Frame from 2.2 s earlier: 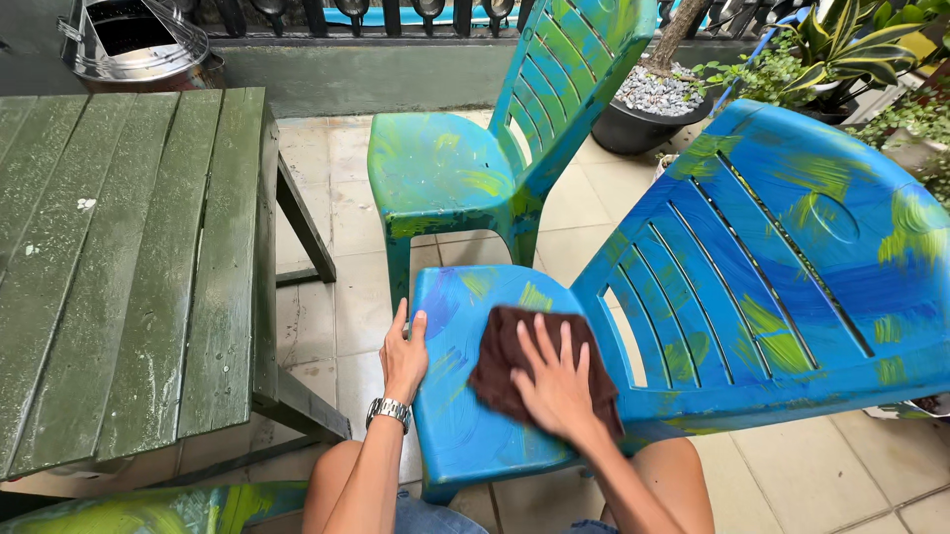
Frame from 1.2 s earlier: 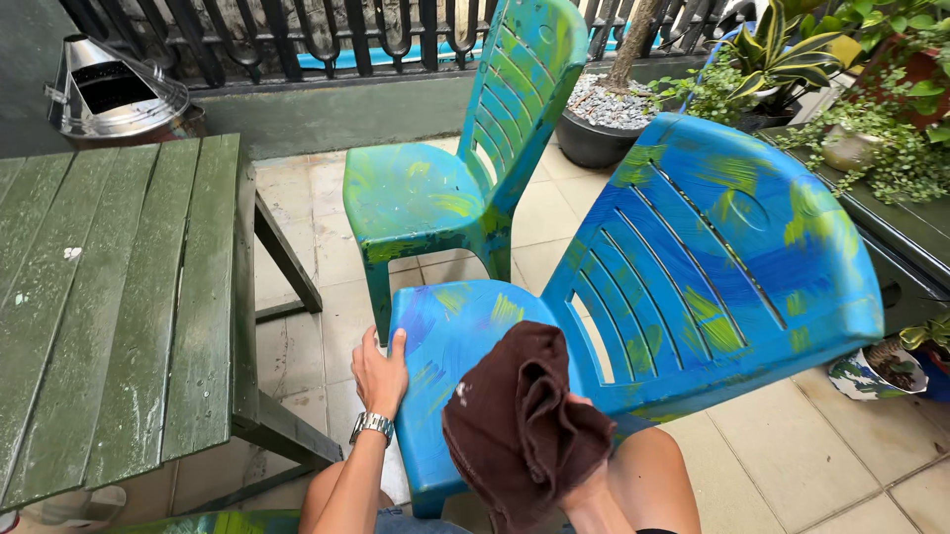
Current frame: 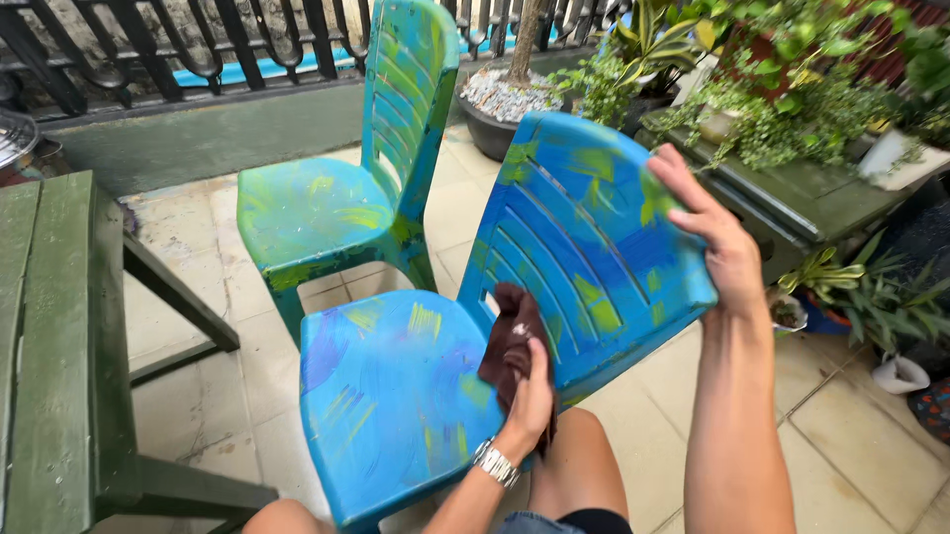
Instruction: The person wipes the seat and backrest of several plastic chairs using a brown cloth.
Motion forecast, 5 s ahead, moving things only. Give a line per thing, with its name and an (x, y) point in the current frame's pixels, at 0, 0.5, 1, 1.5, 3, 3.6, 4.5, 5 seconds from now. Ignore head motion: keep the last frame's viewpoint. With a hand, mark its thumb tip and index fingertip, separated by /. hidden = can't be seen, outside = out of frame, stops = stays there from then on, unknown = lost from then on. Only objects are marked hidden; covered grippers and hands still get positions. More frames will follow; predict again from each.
brown cloth: (515, 356) (562, 273) (621, 250) (536, 320) (505, 352) (655, 210) hidden hidden
left hand: (525, 332)/(526, 349) (606, 284)/(577, 256) (670, 293)/(649, 231) (580, 315)/(545, 282) (536, 351)/(509, 351) (609, 157)/(661, 182) unknown
right hand: (691, 202)/(661, 156) (668, 216)/(655, 162) (700, 201)/(668, 188) (690, 198)/(669, 166) (687, 206)/(673, 167) (727, 144)/(675, 144) unknown

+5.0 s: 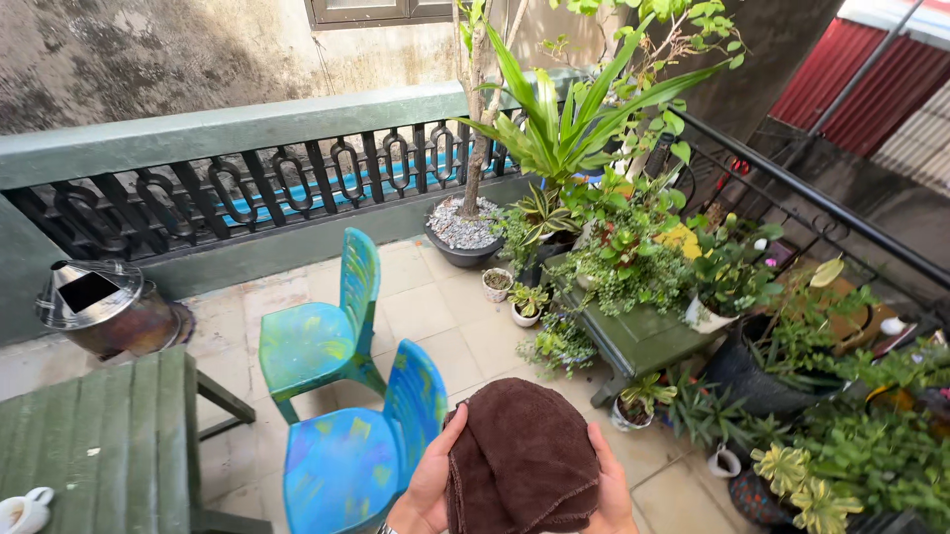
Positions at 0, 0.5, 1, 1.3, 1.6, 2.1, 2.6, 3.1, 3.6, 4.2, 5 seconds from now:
brown cloth: (521, 457) (509, 315) (447, 214) (396, 188) (351, 168) (260, 168) (238, 194) (245, 202) (273, 255) (292, 324) (314, 332)
left hand: (466, 405)/(513, 414) (455, 287)/(488, 280) (399, 199)/(420, 188) (355, 183)/(368, 170) (320, 168)/(323, 155) (240, 174)/(231, 163) (257, 181)/(231, 187) (269, 176)/(269, 198) (301, 237)/(305, 259) (328, 328)/(336, 343) (319, 231)/(323, 236)
right hand: (585, 422)/(540, 414) (538, 269)/(512, 275) (456, 183)/(439, 191) (392, 163)/(379, 172) (333, 149)/(324, 162) (230, 162)/(237, 170) (187, 217)/(205, 224) (207, 238)/(228, 237) (245, 276)/(261, 283) (264, 329)/(281, 333) (329, 317)/(331, 331)

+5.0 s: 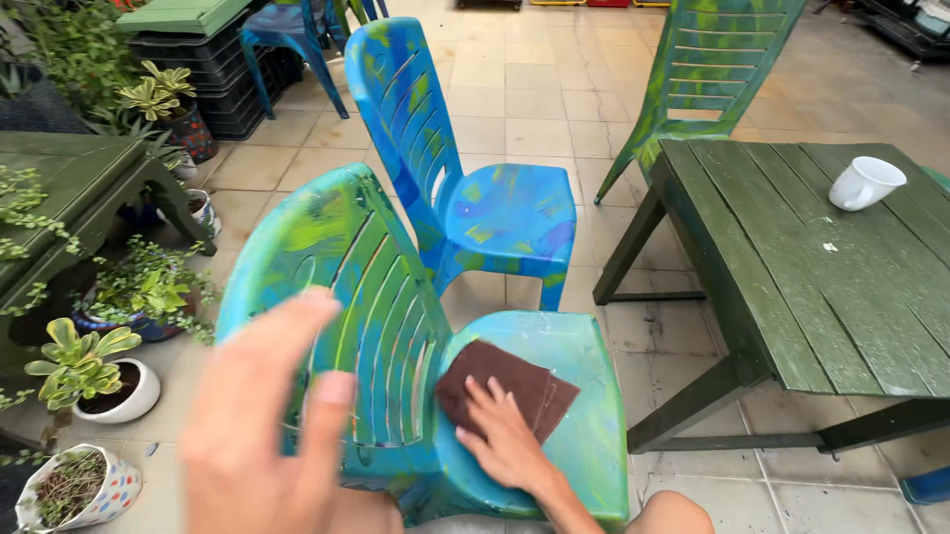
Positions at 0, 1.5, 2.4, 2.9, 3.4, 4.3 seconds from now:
brown cloth: (505, 393) (511, 368) (521, 363) (564, 399) (559, 427) (443, 414)
left hand: (355, 375)/(351, 306) (498, 428)/(461, 373) (492, 504)/(458, 456) (493, 507)/(461, 460) (499, 505)/(465, 456) (297, 281)/(240, 241)
right hand: (464, 418)/(471, 391) (451, 419)/(454, 371) (475, 398)/(480, 355) (528, 426)/(525, 380) (542, 451)/(524, 404) (468, 416)/(461, 406)

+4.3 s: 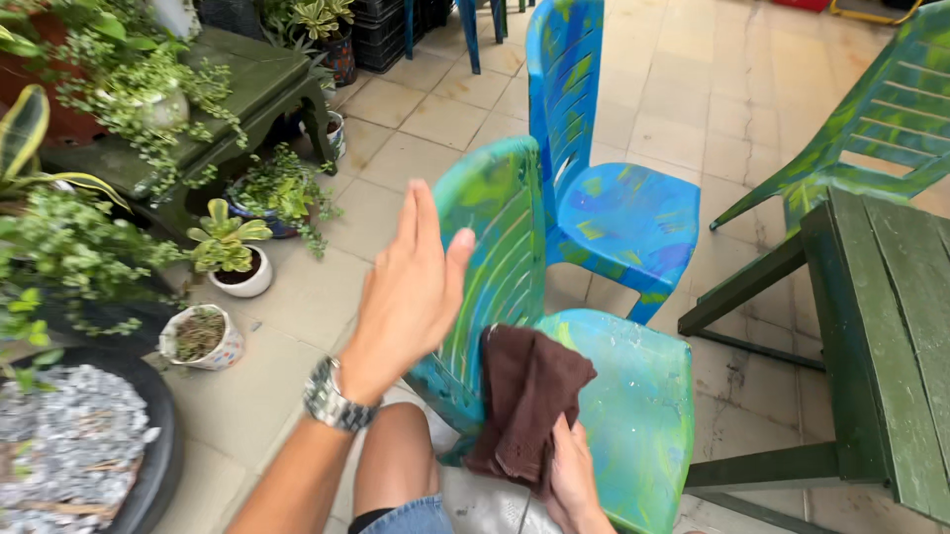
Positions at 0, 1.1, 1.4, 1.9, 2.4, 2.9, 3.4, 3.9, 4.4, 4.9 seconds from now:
brown cloth: (527, 400) (506, 233) (513, 222) (518, 345) (495, 275) (520, 326) (491, 390) (476, 379) (595, 214) hidden
left hand: (467, 250)/(424, 197) (498, 189)/(509, 194) (508, 184)/(518, 186) (511, 161)/(520, 163) (514, 157)/(521, 159) (512, 159)/(520, 161) (507, 162)/(516, 168) (500, 158)/(507, 165) outside unknown
right hand: (553, 412)/(544, 399) (524, 231)/(516, 244) (507, 223)/(521, 223) (512, 327)/(503, 338) (497, 260)/(498, 274) (514, 304)/(506, 327) (478, 395)/(482, 400) (478, 386)/(467, 398) (675, 221)/(635, 188) unknown

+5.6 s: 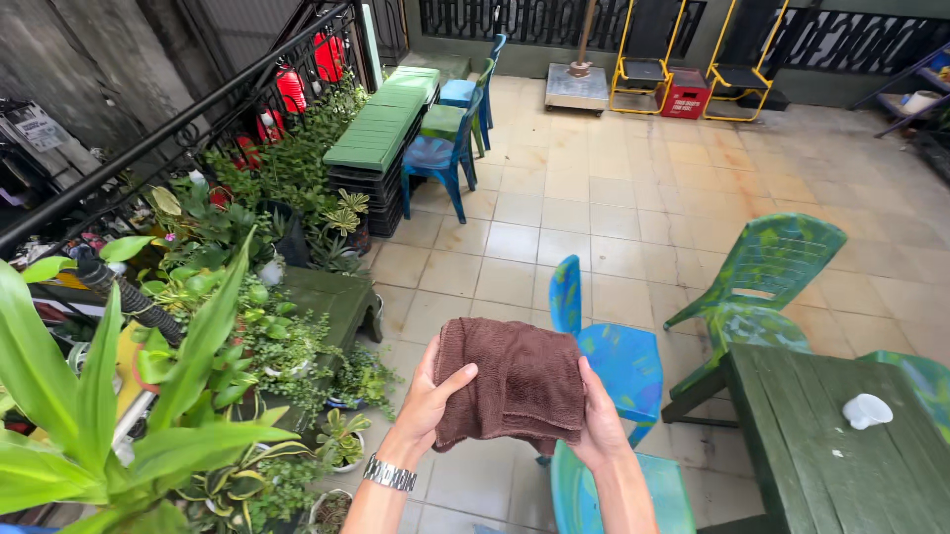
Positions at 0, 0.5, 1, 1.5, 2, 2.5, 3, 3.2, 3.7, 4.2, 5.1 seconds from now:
brown cloth: (508, 383) (470, 289) (481, 181) (512, 100) (483, 62) (418, 53) (368, 49) (356, 51) (340, 49) (345, 35) (442, 53)
left hand: (472, 361)/(455, 325) (438, 264)/(427, 248) (464, 180)/(456, 169) (502, 88)/(502, 87) (468, 53)/(461, 53) (403, 46)/(391, 51) (351, 45)/(342, 52) (339, 48)/(330, 58) (324, 43)/(315, 52) (335, 26)/(328, 32) (435, 45)/(436, 46)
right hand: (578, 355)/(544, 353) (512, 270)/(496, 269) (512, 163)/(504, 163) (535, 88)/(531, 93) (499, 47)/(494, 56) (418, 36)/(415, 45) (370, 31)/(367, 40) (356, 33)/(356, 42) (340, 37)/(338, 45) (394, 46)/(390, 59) (469, 55)/(473, 64)

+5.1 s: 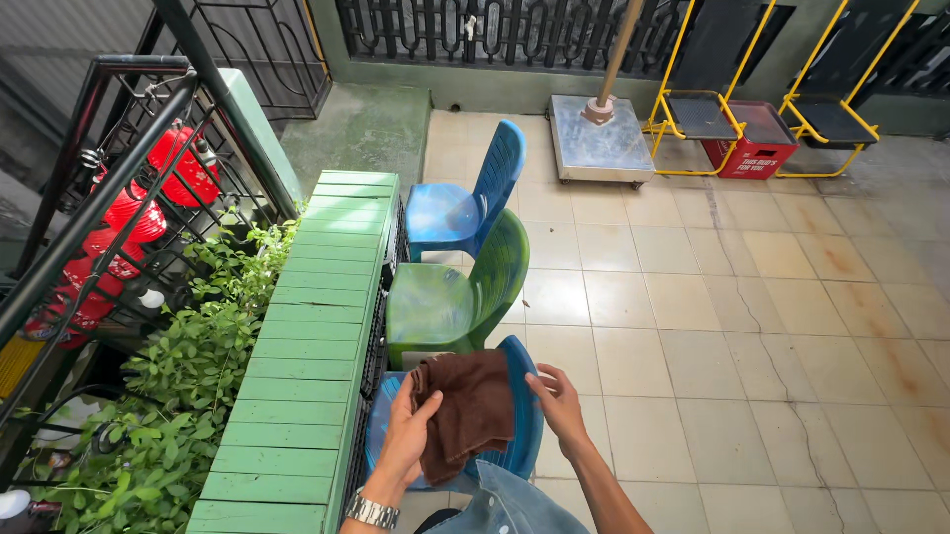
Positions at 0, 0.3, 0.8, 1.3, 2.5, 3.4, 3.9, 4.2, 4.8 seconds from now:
brown cloth: (465, 409) (445, 414) (429, 415) (441, 410) (462, 388) (426, 253) (423, 242) (428, 246) (512, 228)
dark blue plastic chair: (517, 427) (512, 412) (503, 418) (527, 430) (628, 447) (609, 375) stops
green plastic chair: (468, 301) (468, 301) (468, 301) (468, 301) (468, 301) (468, 301) (468, 301) (477, 299) (543, 298)
left hand: (441, 390)/(438, 364) (419, 394)/(410, 370) (406, 399)/(399, 376) (424, 390)/(417, 368) (444, 372)/(438, 351) (422, 238)/(420, 235) (419, 233)/(419, 230) (424, 238)/(423, 235) (513, 219)/(516, 217)
right hand: (529, 376)/(531, 367) (524, 419)/(539, 422) (522, 437)/(526, 430) (582, 450)/(585, 447) (716, 456)/(750, 470) (435, 243)/(434, 250) (507, 264)/(536, 258) (506, 299)/(513, 300) (586, 312)/(591, 315)

